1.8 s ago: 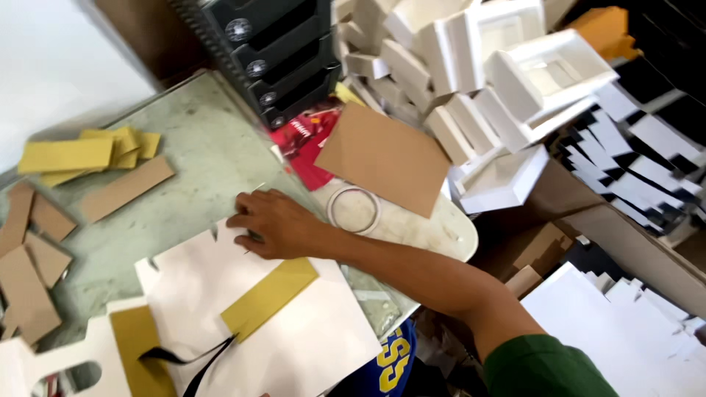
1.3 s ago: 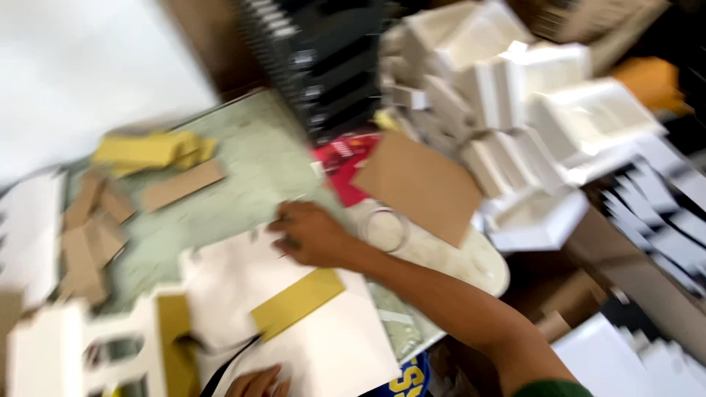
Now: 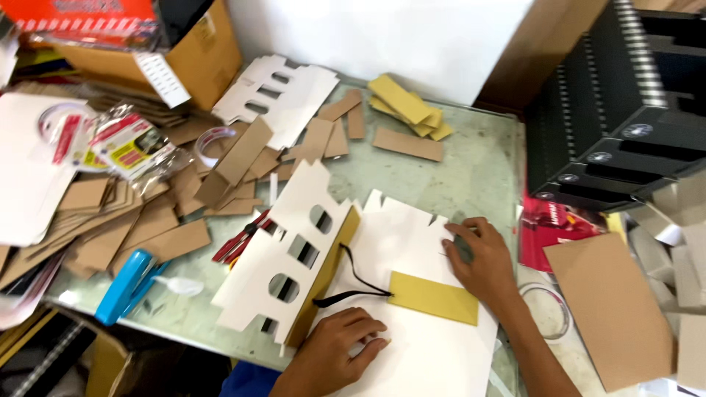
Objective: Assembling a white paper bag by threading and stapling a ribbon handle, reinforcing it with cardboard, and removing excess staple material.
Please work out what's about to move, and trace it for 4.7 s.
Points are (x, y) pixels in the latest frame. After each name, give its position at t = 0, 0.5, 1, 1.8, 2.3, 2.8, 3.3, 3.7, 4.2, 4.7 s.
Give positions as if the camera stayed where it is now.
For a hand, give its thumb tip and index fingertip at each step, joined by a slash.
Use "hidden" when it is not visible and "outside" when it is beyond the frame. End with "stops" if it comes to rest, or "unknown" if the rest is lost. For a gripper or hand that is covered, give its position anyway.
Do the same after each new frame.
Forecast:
right hand: (445, 241)/(446, 226) (447, 236)/(447, 223) (457, 239)/(457, 230) (426, 296)/(418, 266) (452, 307)/(434, 283) (395, 309)/(395, 290) (391, 294)/(388, 282) stops

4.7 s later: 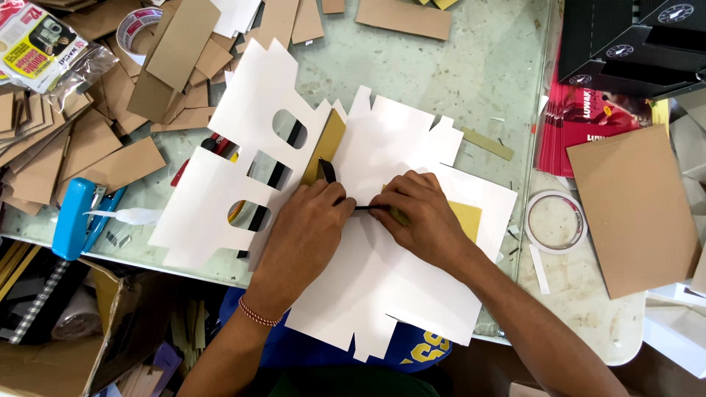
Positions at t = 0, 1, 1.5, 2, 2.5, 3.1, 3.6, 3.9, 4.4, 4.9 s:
yellow cardboard strip: (432, 214) (434, 215) (434, 216) (433, 216) (433, 215) (428, 212) (423, 209) (413, 197) (411, 210) (406, 208)
left hand: (339, 217)/(350, 208) (335, 215)/(335, 208) (326, 215)/(329, 211) (322, 217)/(332, 207) (325, 217)/(333, 205) (326, 211)/(333, 204) (335, 203)/(335, 206) (336, 201)/(340, 203) (335, 204)/(337, 202) (332, 206)/(334, 201)
right hand: (374, 211)/(371, 205) (373, 211)/(370, 208) (373, 211)/(372, 208) (372, 209)/(370, 206) (372, 211)/(370, 205) (408, 230)/(411, 194) (404, 225)/(408, 202) (395, 207)/(394, 203) (392, 212)/(375, 206) (375, 207)/(363, 194)

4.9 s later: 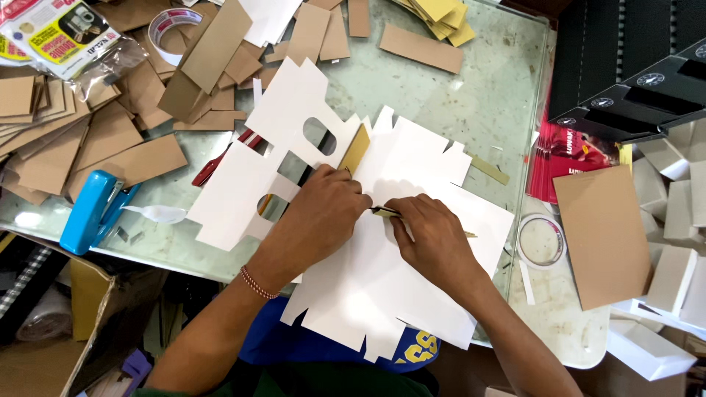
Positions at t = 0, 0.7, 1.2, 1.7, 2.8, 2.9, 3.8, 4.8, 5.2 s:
white die-cut paper bag sheet: (353, 215) (352, 216) (354, 217) (354, 217) (354, 210) (353, 209) (364, 206) (353, 203) (356, 207)
black ribbon handle: (371, 207) (367, 207) (368, 208) (369, 207) hidden hidden (363, 193) hidden hidden
left hand: (354, 216)/(356, 212) (353, 211)/(352, 211) (355, 214)/(355, 209) (351, 214)/(352, 210) (355, 214)/(360, 213) (358, 214)/(360, 214) (366, 205)/(365, 212) (367, 212)/(366, 212) (367, 203)/(364, 214)

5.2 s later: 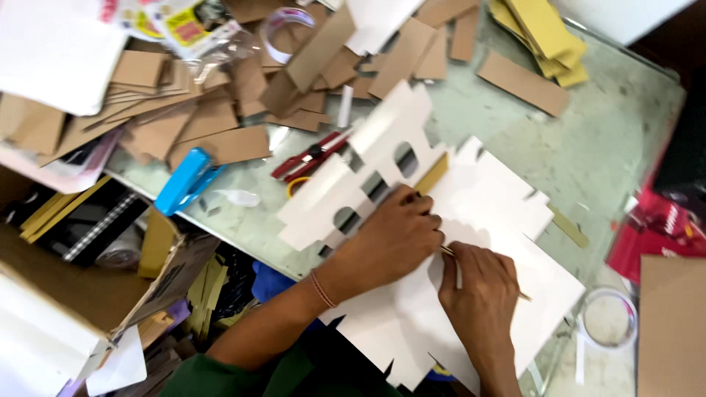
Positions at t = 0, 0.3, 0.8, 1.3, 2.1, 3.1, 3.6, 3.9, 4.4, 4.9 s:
white die-cut paper bag sheet: (419, 243) (419, 243) (418, 228) (419, 229) (421, 233) stops
yellow cardboard strip: (483, 271) (481, 271) (482, 273) (482, 273) (487, 272) (481, 272) (469, 259) (467, 264) (469, 268) (474, 267)
black ribbon handle: hidden hidden (424, 225) (425, 226) (435, 241) (422, 232) (416, 228) (418, 233) stops
left hand: (430, 238)/(424, 247) (425, 243)/(422, 245) (416, 242)/(423, 241) (417, 243)/(422, 240) (418, 244)/(425, 237) (422, 281)/(427, 277) unknown

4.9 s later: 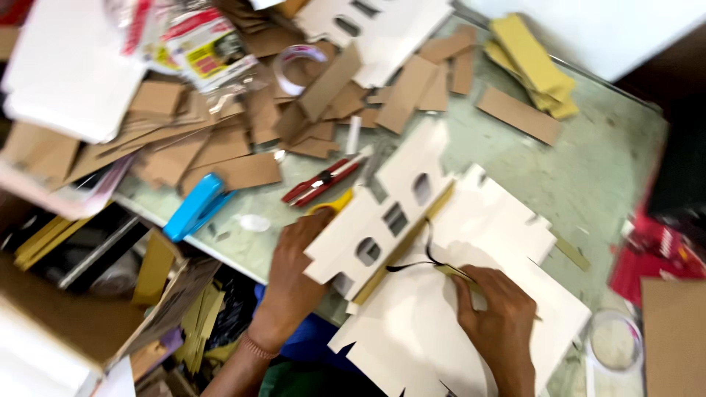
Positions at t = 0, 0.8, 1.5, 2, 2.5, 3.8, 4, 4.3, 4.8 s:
yellow cardboard strip: (485, 290) (484, 290) (493, 295) (503, 289) (502, 291) stops
black ribbon handle: (426, 258) (425, 255) (434, 238) (441, 226) (437, 228) (454, 222) stops
blue stapler: (197, 207) (103, 270) (435, 261) (457, 265) (460, 267) stops
left hand: (336, 251)/(335, 216) (133, 261)/(119, 238) (481, 263)/(463, 247) (484, 280)/(474, 248) (497, 280)/(477, 251) (502, 284)/(485, 253) (502, 289)/(482, 261) (498, 287)/(480, 255) (502, 287)/(483, 255)
right hand: (457, 275)/(460, 272) (457, 273)/(458, 272) (467, 278)/(462, 277) (480, 280)/(462, 271) (472, 282)/(459, 271) (479, 287)/(465, 270) (472, 286)/(463, 273) (475, 288)/(463, 271) (468, 284)/(462, 273)

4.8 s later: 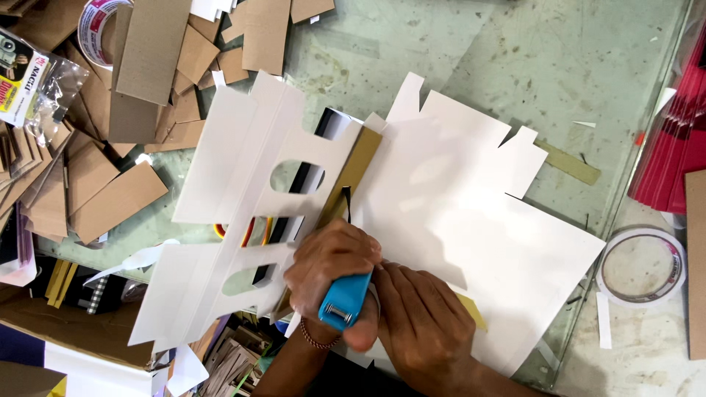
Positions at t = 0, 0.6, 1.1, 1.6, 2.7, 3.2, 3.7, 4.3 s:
yellow cardboard strip: (434, 291) (439, 292) (434, 282) (424, 273) (423, 269) (420, 280) (417, 282) (414, 286)
blue stapler: (346, 294) (347, 304) (353, 280) (359, 275) (327, 249) (351, 269) (345, 267) (343, 271)
left hand: (349, 360)/(369, 268) (350, 370)/(369, 272) (364, 334)/(375, 252) (354, 336)/(372, 249) (333, 256)/(346, 201) (354, 285)/(367, 241) (351, 277)/(363, 245) (339, 285)/(364, 248)
right hand: (370, 300)/(376, 270) (375, 303)/(378, 274) (398, 286)/(384, 262) (415, 266)/(410, 261) (415, 264)/(410, 261) (406, 273)/(404, 269) (401, 277)/(402, 275) (401, 280)/(401, 281)

